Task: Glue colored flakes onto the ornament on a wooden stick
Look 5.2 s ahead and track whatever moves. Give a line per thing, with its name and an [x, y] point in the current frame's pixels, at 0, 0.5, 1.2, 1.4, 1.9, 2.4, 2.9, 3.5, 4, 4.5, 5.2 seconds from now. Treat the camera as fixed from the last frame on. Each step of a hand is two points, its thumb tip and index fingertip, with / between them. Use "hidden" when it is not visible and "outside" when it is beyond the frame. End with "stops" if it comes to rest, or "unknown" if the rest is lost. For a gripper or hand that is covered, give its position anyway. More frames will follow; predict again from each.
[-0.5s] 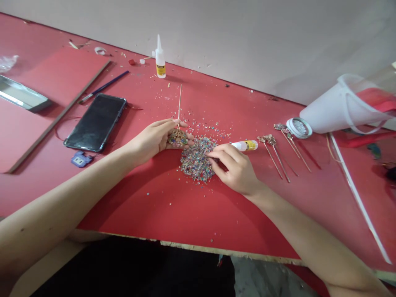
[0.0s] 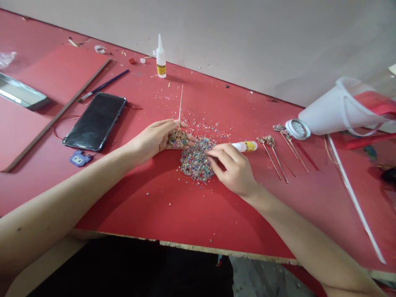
gold ornament on a thin stick: [179, 134] [178, 135] [179, 135] [179, 134] [180, 135] [179, 136] [179, 135] [181, 138] [191, 152] stops
left hand: [180, 122]/[191, 126] [180, 122]/[189, 126] [180, 122]/[189, 128] [180, 122]/[189, 128] [181, 122]/[191, 128] [181, 123]/[192, 129] [181, 122]/[191, 128] [183, 125]/[194, 130] [195, 140]/[206, 147] stops
right hand: [212, 160]/[206, 156] [213, 162]/[207, 159] [214, 164]/[209, 160] [215, 164]/[210, 159] [215, 168]/[209, 163] [214, 168]/[208, 164] [214, 169]/[208, 165] [217, 167]/[211, 162] stops

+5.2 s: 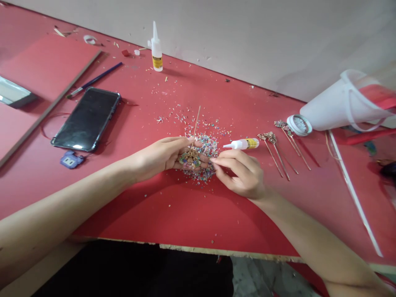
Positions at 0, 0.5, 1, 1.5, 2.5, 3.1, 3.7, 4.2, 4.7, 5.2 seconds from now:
gold ornament on a thin stick: [191, 152] [191, 151] [191, 151] [192, 150] [192, 151] [192, 151] [192, 151] [192, 150] [192, 149] [175, 133]
left hand: [195, 139]/[206, 147] [194, 139]/[206, 146] [195, 140]/[207, 147] [195, 139]/[206, 148] [196, 140]/[208, 145] [195, 140]/[208, 145] [196, 139]/[209, 146] [196, 139]/[210, 146] [194, 137]/[207, 145] [177, 116]/[187, 125]

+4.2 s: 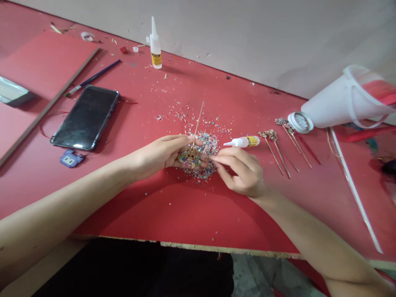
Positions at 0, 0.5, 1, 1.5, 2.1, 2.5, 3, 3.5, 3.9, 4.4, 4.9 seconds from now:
gold ornament on a thin stick: [192, 148] [192, 148] [175, 131] stops
left hand: [196, 137]/[210, 144] [194, 135]/[207, 143] [176, 114]/[187, 123] stops
right hand: [219, 163]/[213, 159] [220, 162]/[215, 158] [213, 163]/[206, 158] [213, 162]/[206, 158] [214, 155]/[208, 151] [215, 153]/[208, 148] [216, 155]/[210, 152] [218, 156]/[211, 153] [215, 161]/[209, 157] [219, 159]/[213, 155] [217, 165]/[210, 162]

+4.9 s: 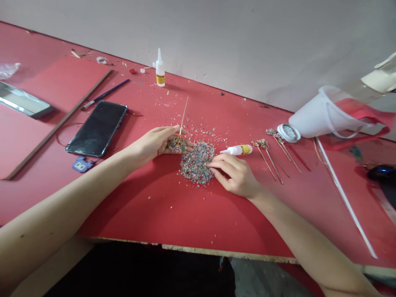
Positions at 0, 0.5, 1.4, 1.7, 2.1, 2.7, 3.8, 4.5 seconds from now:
gold ornament on a thin stick: [179, 141] [178, 141] [177, 139] [176, 137] [171, 132] [176, 140] stops
left hand: [180, 127]/[189, 134] [179, 128]/[188, 135] [181, 127]/[188, 134] [178, 124]/[186, 130] [174, 118]/[183, 126] [180, 126]/[188, 135] [176, 123]/[186, 131] [178, 124]/[187, 132]
right hand: [215, 171]/[208, 168] [208, 165]/[202, 160] [206, 162]/[201, 159] [206, 157]/[199, 154] [209, 157]/[202, 153] [208, 164]/[201, 160] [214, 159]/[208, 156] [218, 155]/[212, 150]

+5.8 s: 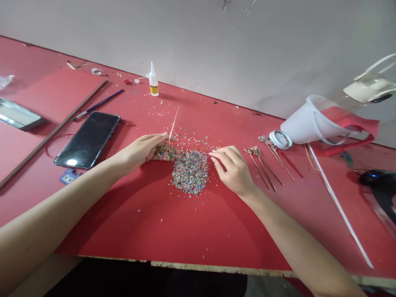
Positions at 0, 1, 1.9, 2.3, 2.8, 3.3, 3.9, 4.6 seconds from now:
right hand: [215, 161]/[208, 156] [213, 179]/[207, 178] [201, 179]/[194, 176] [204, 176]/[198, 172] [206, 176]/[200, 174] [207, 176]/[201, 173] [207, 175]/[201, 172] [210, 172]/[204, 169]

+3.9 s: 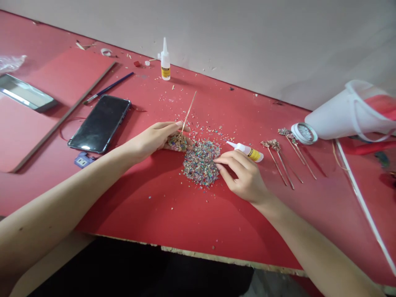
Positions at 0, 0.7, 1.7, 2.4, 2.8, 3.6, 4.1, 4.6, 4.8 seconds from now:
right hand: [220, 167]/[214, 164] [223, 164]/[217, 160] [223, 164]/[218, 161] [224, 163]/[217, 160] [220, 168]/[213, 164] [203, 186]/[202, 177] [218, 170]/[215, 172] [213, 168]/[212, 165] [217, 164]/[213, 163]

